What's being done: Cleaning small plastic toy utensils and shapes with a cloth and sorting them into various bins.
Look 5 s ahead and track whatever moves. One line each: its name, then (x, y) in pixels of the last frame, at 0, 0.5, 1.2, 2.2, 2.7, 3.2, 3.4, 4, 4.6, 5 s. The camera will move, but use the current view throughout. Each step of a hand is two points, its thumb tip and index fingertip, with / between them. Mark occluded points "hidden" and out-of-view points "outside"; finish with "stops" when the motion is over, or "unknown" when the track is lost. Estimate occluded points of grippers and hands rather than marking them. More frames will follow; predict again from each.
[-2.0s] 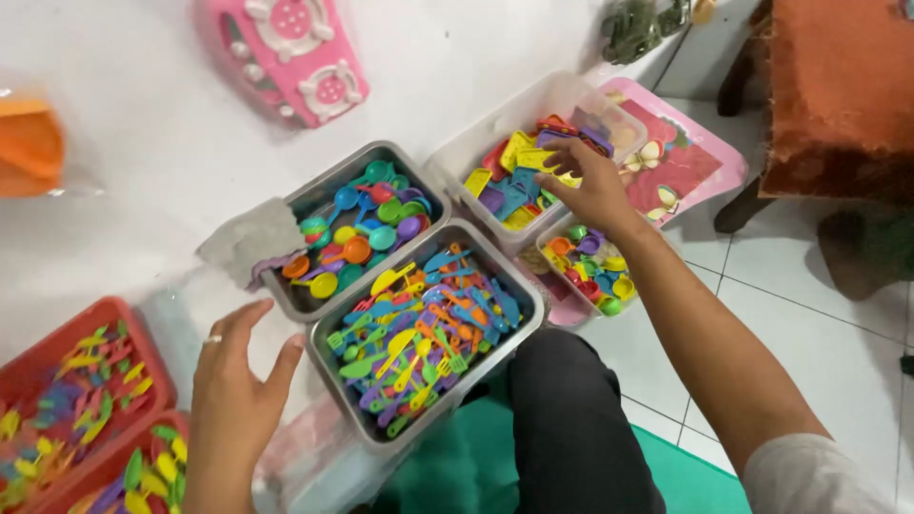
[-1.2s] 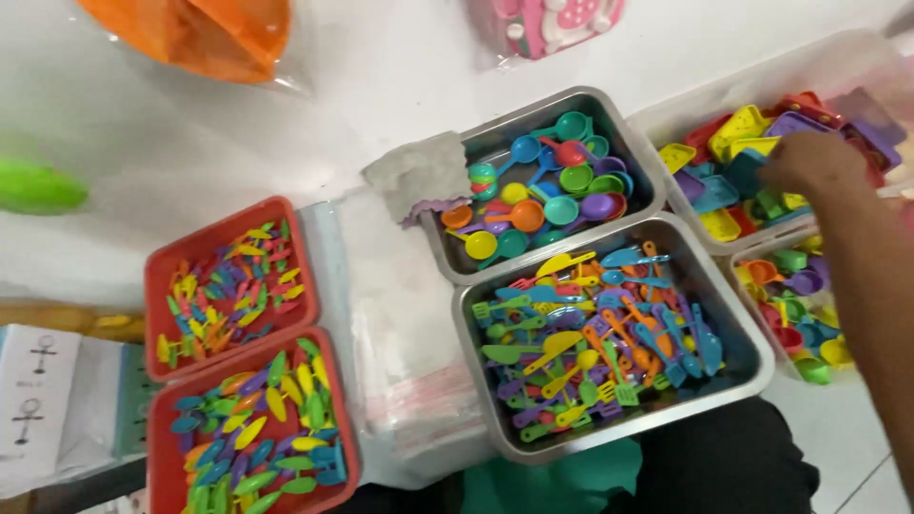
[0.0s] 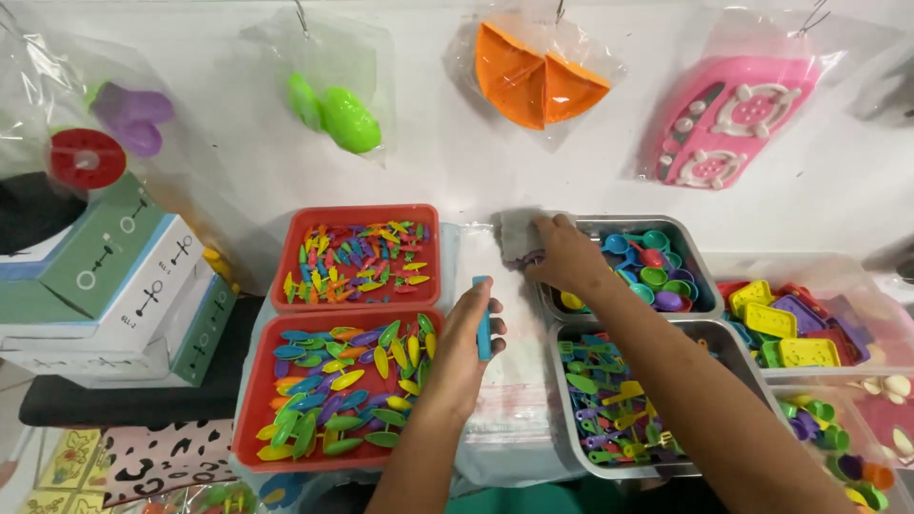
small blue toy stove: (483, 320) (480, 314) (516, 303) (489, 311) (474, 316) (494, 315) hidden hidden hidden (494, 303)
grey and purple cloth: (523, 236) (554, 287) (531, 351) (541, 334) (522, 327) (541, 328) (533, 334) (510, 331) (525, 327) (503, 352)
left hand: (479, 286)/(489, 283) (494, 292)/(478, 289) (475, 304)/(515, 274) (514, 310)/(537, 286) (497, 298)/(499, 276) (512, 294)/(522, 273) (512, 312)/(532, 287) (478, 329)/(520, 298) (491, 316)/(527, 290) (441, 305)/(498, 269)
right hand: (529, 267)/(538, 222) (558, 273)/(568, 271) (548, 388)/(528, 345) (546, 359)/(528, 333) outside/(579, 506) unknown

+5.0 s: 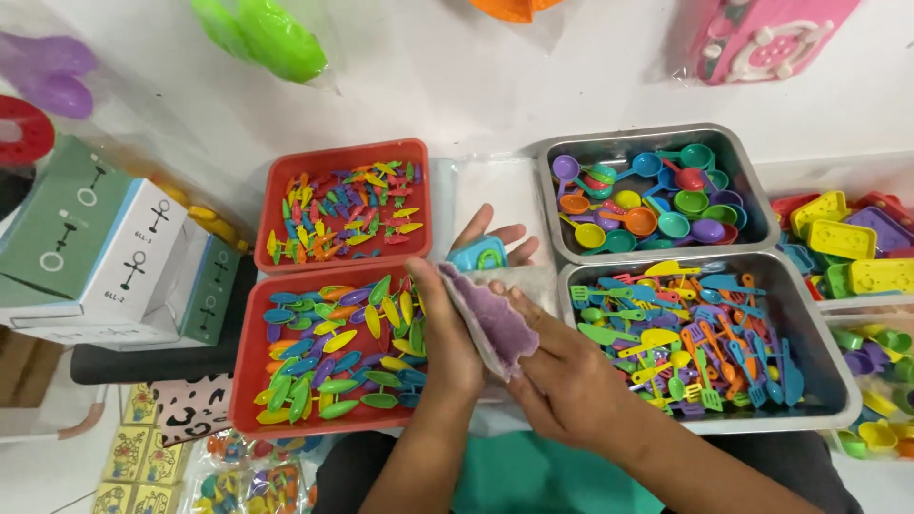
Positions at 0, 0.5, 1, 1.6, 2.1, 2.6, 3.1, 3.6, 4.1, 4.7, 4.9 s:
small blue toy stove: (478, 258) (470, 254) (431, 284) (452, 284) (450, 281) (490, 291) (518, 328) (516, 311) (462, 281) (510, 309) (526, 318)
grey and purple cloth: (494, 314) (493, 308) (503, 322) (516, 308) (508, 330) (541, 288) (536, 283) (544, 265) (503, 304) (517, 283) (544, 256)
left hand: (413, 266)/(491, 211) (398, 269)/(467, 223) (358, 267)/(421, 219) (381, 260)/(459, 210) (393, 296)/(468, 231) (449, 290)/(509, 225) (493, 267)/(548, 237) (560, 286)/(538, 324) (409, 242)/(454, 225) (467, 276)/(528, 230) (487, 265)/(538, 233)
right hand: (511, 366)/(495, 332) (504, 360)/(485, 315) (512, 356)/(496, 311) (525, 345)/(509, 303) (513, 374)/(496, 335) (541, 330)/(528, 290) (538, 327)/(528, 289) (551, 304)/(537, 306) (520, 342)/(513, 344) (524, 330)/(508, 285) (542, 316)/(531, 315)

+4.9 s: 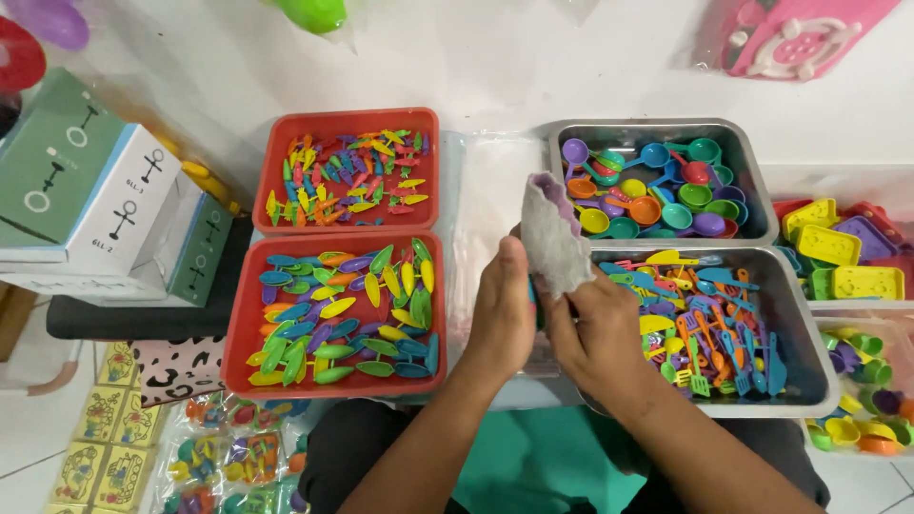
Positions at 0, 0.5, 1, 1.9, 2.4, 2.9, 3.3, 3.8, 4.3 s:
small blue toy stove: (533, 297) (505, 237) (513, 255) (529, 290) (501, 238) (456, 255) (498, 234) (540, 287) (538, 303)
grey and purple cloth: (554, 236) (509, 282) (515, 255) (546, 249) (516, 289) (512, 290) (518, 281) (566, 231) (548, 245)
left hand: (499, 239)/(549, 211) (441, 224)/(511, 185) (466, 220)/(511, 183) (508, 240)/(550, 201) (443, 248)/(516, 196) (383, 249)/(463, 204) (431, 236)/(522, 200) (521, 253)/(562, 290) (526, 246)/(541, 280)
right hand: (548, 296)/(535, 294) (522, 325)/(520, 333) (525, 298)/(507, 275) (569, 269)/(547, 245) (538, 309)/(513, 295) (536, 327)/(522, 285) (539, 316)/(523, 276) (567, 263)/(557, 252) (571, 271)/(555, 264)

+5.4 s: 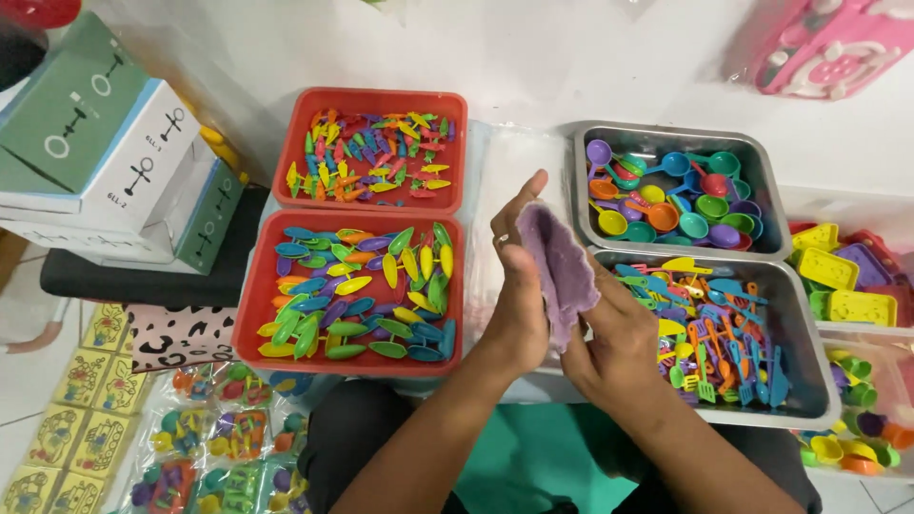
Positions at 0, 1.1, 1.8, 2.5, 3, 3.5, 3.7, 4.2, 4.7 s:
small blue toy stove: hidden (510, 245) (545, 262) (538, 268) (532, 263) (527, 261) (533, 260) (541, 256) (544, 256)
grey and purple cloth: (556, 273) (612, 257) (611, 271) (601, 284) (606, 304) (556, 308) (554, 300) (557, 316) (562, 303)
left hand: (507, 248)/(541, 167) (579, 263)/(537, 205) (604, 304)/(583, 231) (601, 282)/(582, 245) (569, 251)/(571, 231) (491, 213)/(560, 213) (500, 213)/(570, 218) (501, 215)/(571, 218) (506, 215)/(580, 211)
right hand: (562, 302)/(546, 275) (623, 252)/(618, 265) (624, 262)/(619, 248) (612, 266)/(619, 258) (604, 292)/(597, 267) (580, 322)/(543, 288) (581, 320)/(547, 276) (565, 308)/(538, 283) (567, 301)/(555, 273)

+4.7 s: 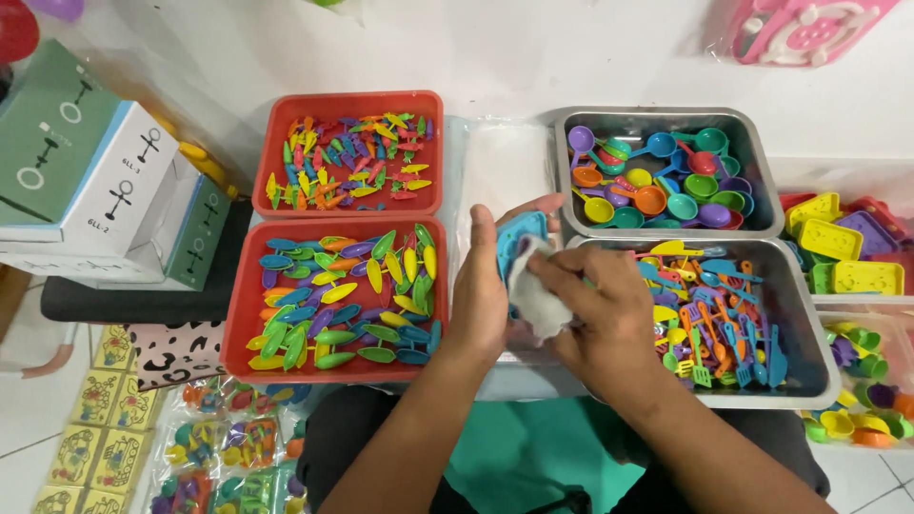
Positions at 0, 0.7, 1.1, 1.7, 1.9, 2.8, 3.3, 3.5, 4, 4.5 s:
small blue toy stove: (517, 246) (533, 247) (520, 247) (538, 235) (533, 240) (523, 281) (520, 279) (511, 262) (513, 262) (492, 257)
grey and purple cloth: (537, 293) (537, 309) (528, 314) (566, 312) (566, 316) (552, 270) (554, 274) (540, 291) (546, 305) (556, 302)
left hand: (472, 207)/(552, 197) (483, 209)/(558, 204) (472, 204)/(550, 203) (521, 235)/(560, 193) (511, 232)/(562, 180) (509, 220)/(553, 201) (498, 221)/(542, 197) (477, 213)/(534, 190) (479, 210)/(543, 193) (443, 203)/(512, 177)
right hand: (542, 290)/(527, 263) (541, 294)/(517, 271) (539, 313)/(514, 288) (559, 293)/(539, 269) (565, 281)/(556, 271) (558, 281)/(542, 240) (569, 295)/(542, 246) (552, 304)/(526, 265) (555, 306)/(524, 278) (545, 310)/(524, 276)

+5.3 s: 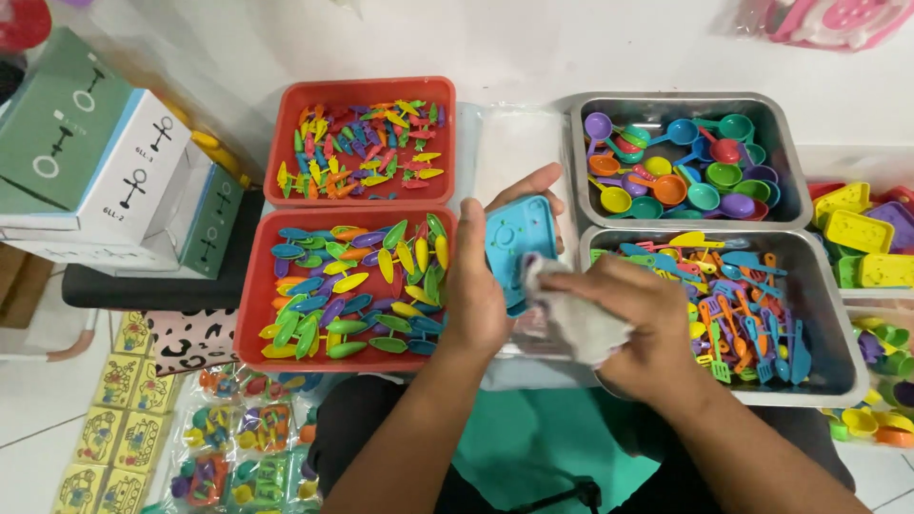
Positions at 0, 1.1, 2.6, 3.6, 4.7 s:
small blue toy stove: (518, 247) (540, 247) (510, 247) (531, 264) (542, 252)
grey and purple cloth: (577, 313) (550, 322) (558, 308) (615, 288) (564, 301)
left hand: (461, 203)/(543, 172) (495, 204)/(574, 191) (446, 203)/(536, 164) (497, 193)/(568, 194) (492, 207)/(573, 186)
right hand: (561, 320)/(544, 281) (555, 310)/(526, 284) (558, 308)/(536, 283) (609, 289)/(602, 246) (555, 306)/(540, 267)

